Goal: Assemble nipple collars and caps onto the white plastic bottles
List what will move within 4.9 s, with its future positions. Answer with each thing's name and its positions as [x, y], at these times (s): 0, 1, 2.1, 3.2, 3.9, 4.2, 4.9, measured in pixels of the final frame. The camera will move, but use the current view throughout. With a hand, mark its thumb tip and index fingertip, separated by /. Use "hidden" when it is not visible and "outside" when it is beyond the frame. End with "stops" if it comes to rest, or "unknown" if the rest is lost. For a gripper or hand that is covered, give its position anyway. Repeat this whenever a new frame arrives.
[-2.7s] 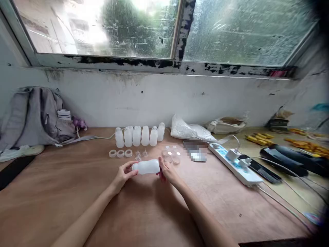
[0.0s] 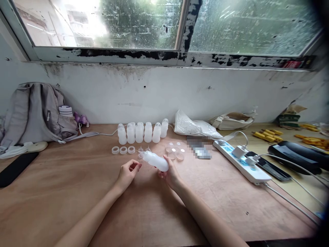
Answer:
white plastic baby bottle: [157, 162] [141, 165] [141, 164] [144, 173] [142, 170] [141, 154] [155, 126]
white collar with fitted nipple: [144, 156] [149, 154] [154, 161] [156, 174] [155, 171] [154, 151] [156, 118]
clear plastic bottle cap: [172, 154] [172, 154] [159, 160] [162, 174] [160, 171] [159, 150] [157, 116]
left hand: [141, 165]/[141, 166] [140, 163]/[141, 160] [138, 161]/[139, 160] [138, 164]/[140, 169] [136, 161]/[139, 166] [131, 157]/[134, 155] [128, 155]/[127, 154]
right hand: [165, 155]/[160, 161] [172, 155]/[169, 150] [163, 157]/[162, 154] [161, 158]/[155, 167] [160, 156]/[154, 161] [160, 147]/[159, 144] [155, 119]/[155, 114]

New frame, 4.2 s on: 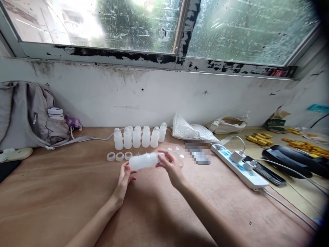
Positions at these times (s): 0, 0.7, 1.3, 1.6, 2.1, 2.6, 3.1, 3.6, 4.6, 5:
white plastic baby bottle: [140, 162] [154, 130] stops
white collar with fitted nipple: [154, 158] [155, 122] hidden hidden hidden hidden hidden hidden hidden hidden
clear plastic bottle cap: [160, 158] [155, 120] [155, 122] stops
white screw collar ring: [111, 156] [111, 156] [111, 156] [111, 156] [124, 165] [142, 180] [142, 180] [140, 178] [145, 186] [145, 181]
clear silicone nipple: [139, 162] [139, 162] [139, 162] [139, 162] [140, 164] [147, 179] [144, 180] [141, 178] [145, 184] [145, 181]
left hand: [129, 166]/[131, 163] [125, 163]/[124, 162] [121, 166]/[123, 160] [115, 163]/[112, 155] [126, 164]/[126, 167] [147, 183]/[145, 173] [146, 185]/[145, 174] [144, 186]/[140, 174] [145, 181]/[143, 184] [144, 180]/[144, 180]
right hand: [160, 155]/[159, 151] [154, 123]/[153, 118] [153, 123]/[154, 122] [149, 129]/[147, 129] [141, 168]/[141, 164] [148, 185]/[146, 176] [148, 183]/[146, 176] [151, 174]/[149, 174] [146, 179]/[146, 182] [146, 180]/[146, 179]

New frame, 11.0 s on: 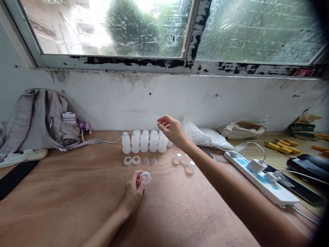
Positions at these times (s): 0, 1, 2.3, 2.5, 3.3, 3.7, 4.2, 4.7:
white screw collar ring: [146, 178] [136, 171] [141, 175] [144, 176] [148, 179] [149, 182] [150, 184] [146, 181]
clear silicone nipple: [146, 177] [136, 170] [140, 175] [140, 173] [143, 178] [144, 179] [144, 185] [142, 182]
white plastic baby bottle: hidden [154, 132] [157, 184] [156, 183] [161, 184] [166, 194] [166, 186] [162, 177]
left hand: [144, 178]/[145, 175] [136, 170]/[135, 168] [139, 173]/[141, 167] [141, 174]/[143, 169] [149, 183]/[146, 175] [148, 188]/[148, 177] [153, 191]/[152, 181] [148, 181]/[148, 176]
right hand: [160, 126]/[157, 124] [147, 124]/[149, 121] [160, 191]/[157, 178] [161, 191]/[156, 175] [167, 193]/[159, 177] [166, 187]/[162, 187] [174, 170]/[166, 178] [172, 171]/[166, 167]

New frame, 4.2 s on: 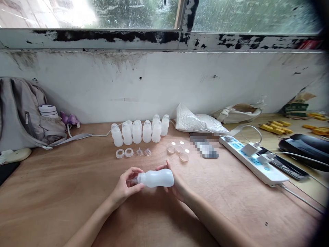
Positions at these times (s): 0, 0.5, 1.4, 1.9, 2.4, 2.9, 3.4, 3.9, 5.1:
white screw collar ring: [141, 178] [137, 175] [136, 174] [139, 175] [137, 175] [135, 182] [135, 176] [135, 170] [146, 163]
clear silicone nipple: [135, 180] [132, 177] [131, 176] [132, 178] [131, 176] [130, 174] [129, 172] [129, 170] [149, 159]
white plastic baby bottle: [159, 178] [154, 169] [152, 168] [155, 174] [153, 174] [152, 183] [151, 195] [151, 174] [136, 180]
clear plastic bottle cap: [184, 156] [184, 156] [184, 156] [184, 156] [184, 156] [184, 156] [184, 156] [184, 156] [171, 154]
left hand: [144, 185]/[144, 174] [139, 175]/[140, 170] [137, 173]/[138, 168] [141, 179]/[140, 170] [140, 178]/[140, 168] [142, 191]/[144, 175] [139, 196]/[138, 194] [134, 174]/[130, 161] [136, 171]/[141, 171]
right hand: [167, 160]/[159, 169] [164, 163]/[158, 159] [166, 169]/[159, 156] [167, 159]/[161, 166] [157, 173]/[156, 169] [157, 187]/[156, 177] [153, 203]/[152, 187] [154, 177]/[155, 168] [176, 153]/[174, 150]

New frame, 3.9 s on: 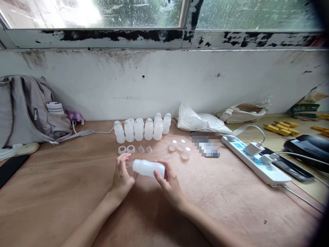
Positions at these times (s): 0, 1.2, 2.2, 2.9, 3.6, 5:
white screw collar ring: [136, 165] [147, 159] [150, 168] [152, 172] [158, 190] hidden
clear silicone nipple: [130, 165] [150, 155] [155, 166] [157, 172] [164, 190] hidden
white plastic baby bottle: [152, 169] [137, 174] [136, 172] [136, 175] [142, 188] [148, 124]
clear plastic bottle cap: [185, 154] [171, 152] [156, 166] [158, 172] [164, 190] [149, 114]
left hand: [136, 169]/[131, 156] [137, 166]/[142, 167] [133, 164]/[138, 165] [134, 166]/[136, 171] [138, 173]/[141, 183] [130, 160]/[129, 160]
right hand: [155, 172]/[156, 164] [177, 150]/[175, 147] [161, 165]/[161, 162] [161, 165]/[165, 171] [160, 174]/[157, 182] [146, 116]/[146, 113]

